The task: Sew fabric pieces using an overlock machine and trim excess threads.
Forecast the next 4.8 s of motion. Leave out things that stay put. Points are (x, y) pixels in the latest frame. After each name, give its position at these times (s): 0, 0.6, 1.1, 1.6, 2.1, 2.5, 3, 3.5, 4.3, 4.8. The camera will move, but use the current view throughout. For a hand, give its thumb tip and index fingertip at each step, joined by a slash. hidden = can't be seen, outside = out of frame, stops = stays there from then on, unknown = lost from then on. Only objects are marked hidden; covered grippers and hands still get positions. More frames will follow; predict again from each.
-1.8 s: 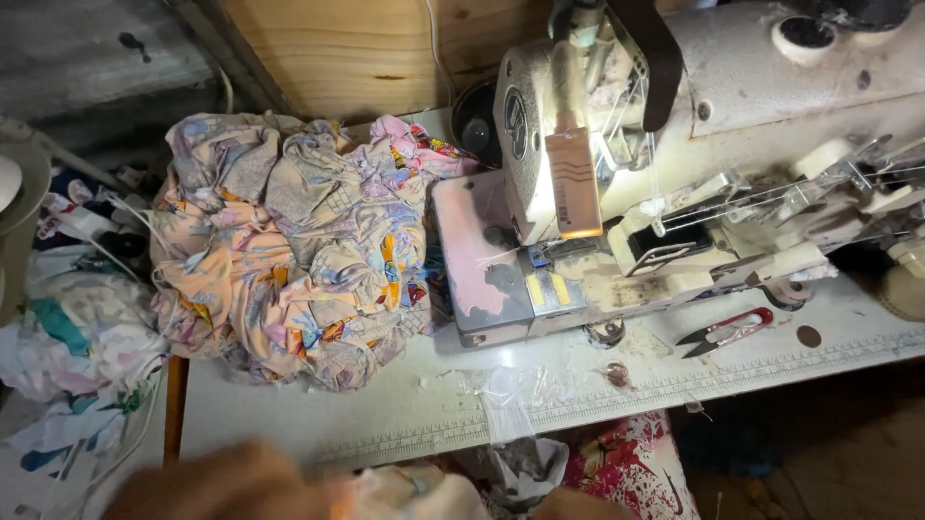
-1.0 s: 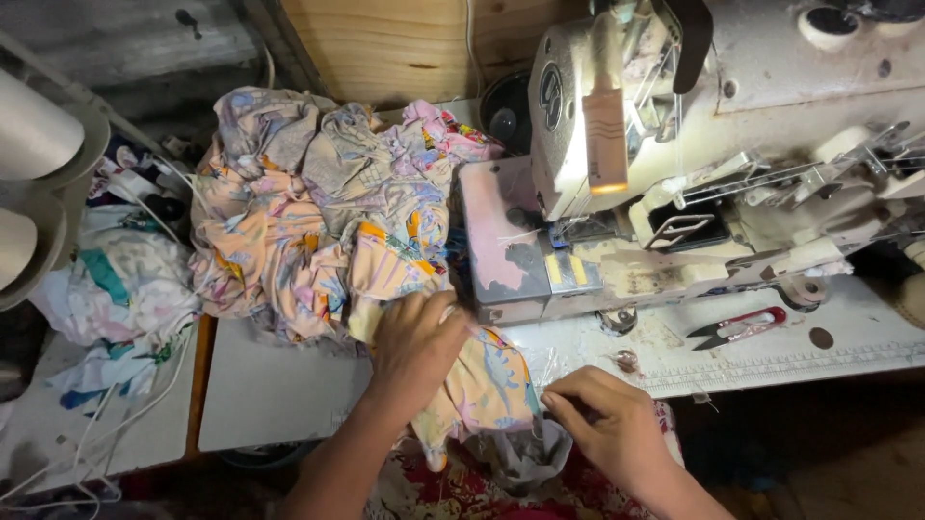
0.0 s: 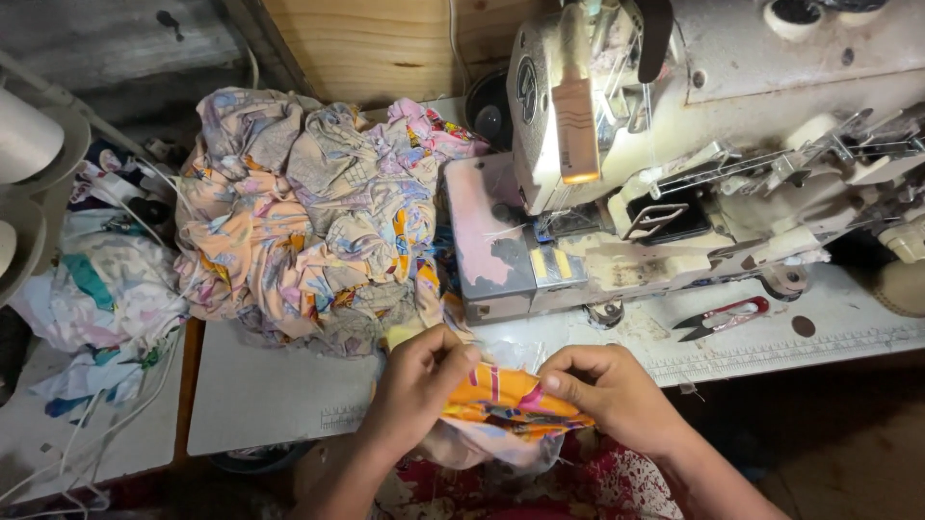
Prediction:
orange printed fabric garment: (491, 404) (513, 398) (480, 372) (474, 370) (485, 351) (504, 327) (495, 315) (499, 313) (478, 285) (509, 308)
left hand: (475, 350)/(453, 376) (517, 382)/(523, 357) (499, 416)/(508, 387) (484, 423)/(496, 395) (480, 221)/(447, 251) (510, 220)/(507, 213) (517, 202)/(518, 172) (509, 198)/(516, 150) (439, 291)/(445, 297) unknown
right hand: (539, 378)/(539, 397) (577, 393)/(557, 383) (555, 430)/(553, 386) (572, 417)/(565, 385) (527, 328)/(542, 363) (555, 307)/(548, 337) (540, 333)/(522, 346) (551, 350)/(535, 364) (559, 284)/(551, 294) (544, 280)/(540, 305)

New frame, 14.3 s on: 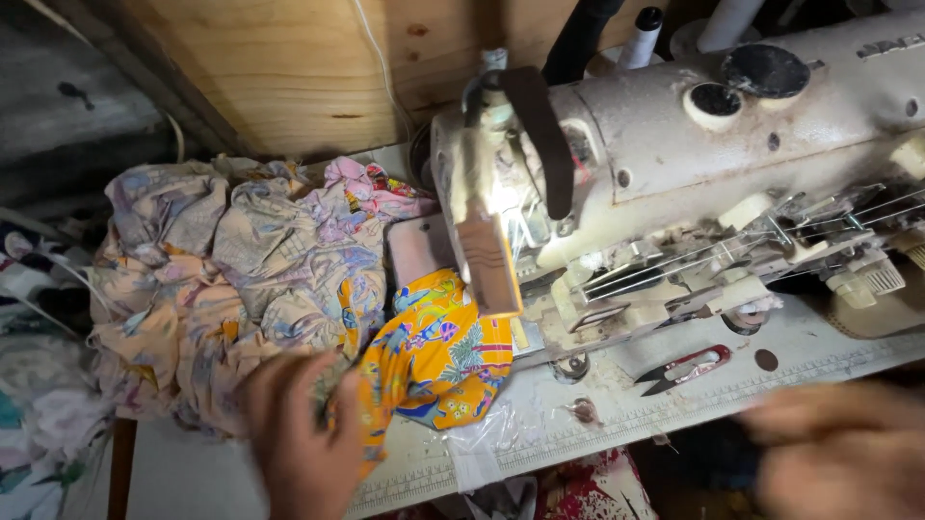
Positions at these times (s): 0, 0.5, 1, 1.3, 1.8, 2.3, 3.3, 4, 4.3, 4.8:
orange printed fabric garment: (441, 354) (457, 376) (458, 352) (403, 312) (440, 390) (404, 374) (414, 391) (407, 388) (403, 391) (398, 393)
red thread snips: (685, 370) (685, 370) (685, 370) (668, 357) (521, 366) (480, 372) (486, 404) (550, 361) (494, 438) (485, 447)
left hand: (348, 368)/(327, 349) (465, 292)/(456, 286) (460, 261)/(445, 244) (359, 190)/(348, 186) (449, 372)/(435, 350) (454, 383)/(452, 376) (461, 402)/(439, 418) (460, 444)/(458, 411) (468, 449)/(457, 433) (464, 461)/(456, 451)

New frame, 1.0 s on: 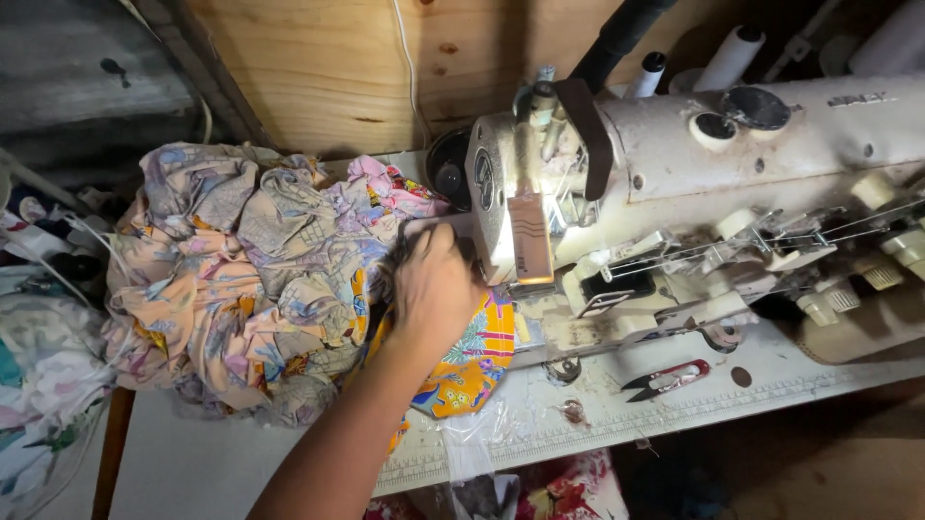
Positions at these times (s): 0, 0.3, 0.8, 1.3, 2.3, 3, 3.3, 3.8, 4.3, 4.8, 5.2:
orange printed fabric garment: (462, 361) (417, 317) (448, 394) (416, 376) (429, 392) (419, 389) (420, 389) (416, 391) (418, 390) (416, 387) (434, 396)
red thread snips: (668, 380) (665, 379) (534, 373) (498, 375) (500, 406) (563, 369) (510, 438) (498, 447) (506, 439) (528, 412) (527, 412)
left hand: (471, 274)/(458, 256) (385, 198)/(376, 194) (459, 377)/(445, 356) (464, 388)/(463, 381) (472, 405)/(453, 418) (469, 446)/(467, 415) (478, 450)/(472, 432) (473, 461)/(471, 448) (475, 461)/(476, 446) (478, 448)/(468, 435) (449, 387)/(456, 362)

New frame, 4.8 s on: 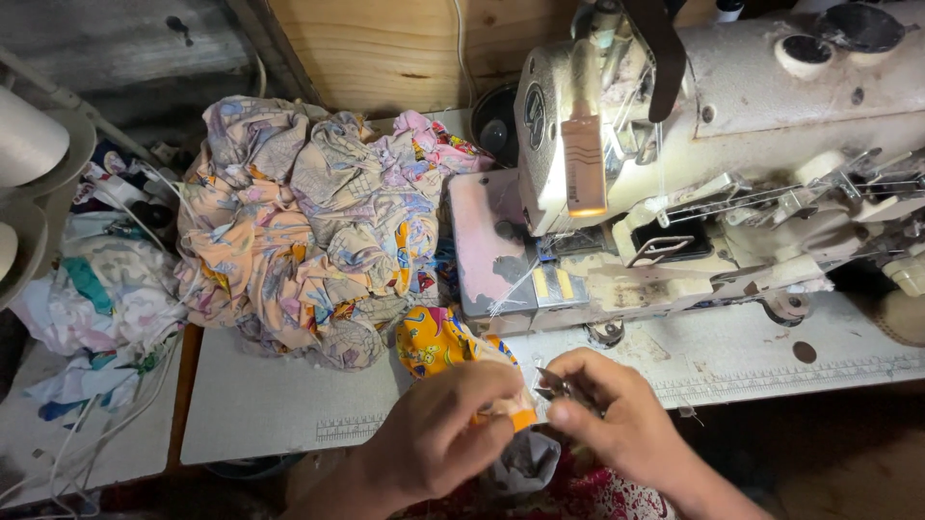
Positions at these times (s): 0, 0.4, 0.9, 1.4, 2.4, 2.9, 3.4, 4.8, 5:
orange printed fabric garment: (451, 355) (470, 366) (454, 350) (509, 374) (495, 354) (495, 354) (441, 359) outside outside
red thread snips: (567, 390) (565, 390) (544, 387) (672, 359) (722, 355) stops
left hand: (513, 422)/(502, 407) (485, 357)/(493, 333) (510, 373)/(511, 341) (483, 329)/(489, 312) outside (501, 444)/(509, 437) (413, 398)/(416, 381) (499, 450)/(488, 442) (457, 419)/(453, 423)
right hand: (545, 414)/(545, 394) (537, 402)/(542, 355) (532, 403)/(530, 390) (670, 377)/(661, 350) outside (694, 430)/(688, 406) (495, 411)/(490, 384) (644, 501)/(654, 499) outside

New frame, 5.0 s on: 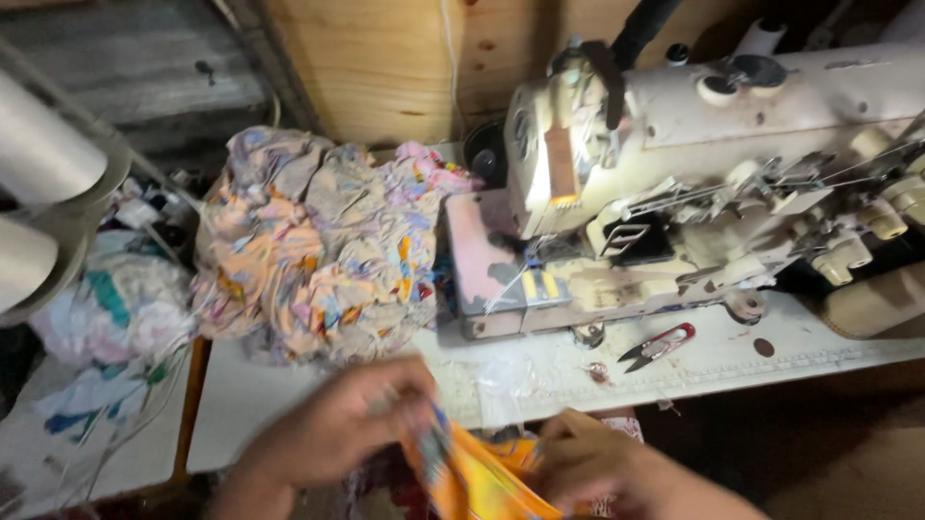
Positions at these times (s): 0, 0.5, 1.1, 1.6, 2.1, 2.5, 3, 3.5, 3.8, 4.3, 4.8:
orange printed fabric garment: (484, 474) (522, 327) (511, 324) (507, 325) (501, 297) (523, 312) (486, 347) (469, 299) (471, 318) (466, 359) (465, 361)
left hand: (434, 395)/(432, 402) (515, 269)/(508, 274) (525, 260)/(529, 218) (523, 256)/(525, 218) (479, 232)/(472, 203) (477, 416)/(456, 339) (371, 428)/(388, 360) (347, 343)/(366, 300) (349, 399)/(362, 366) (318, 448)/(335, 422) (318, 422)/(320, 388)
right hand: (553, 516)/(551, 515) (570, 396)/(572, 407) (557, 411)/(549, 402) (550, 423)/(544, 406) (549, 362)/(542, 354) (571, 376)/(549, 385) (558, 439)/(553, 420) (540, 383)/(531, 366) (540, 364)/(534, 367) (545, 369)/(539, 373) (548, 371)/(548, 390)

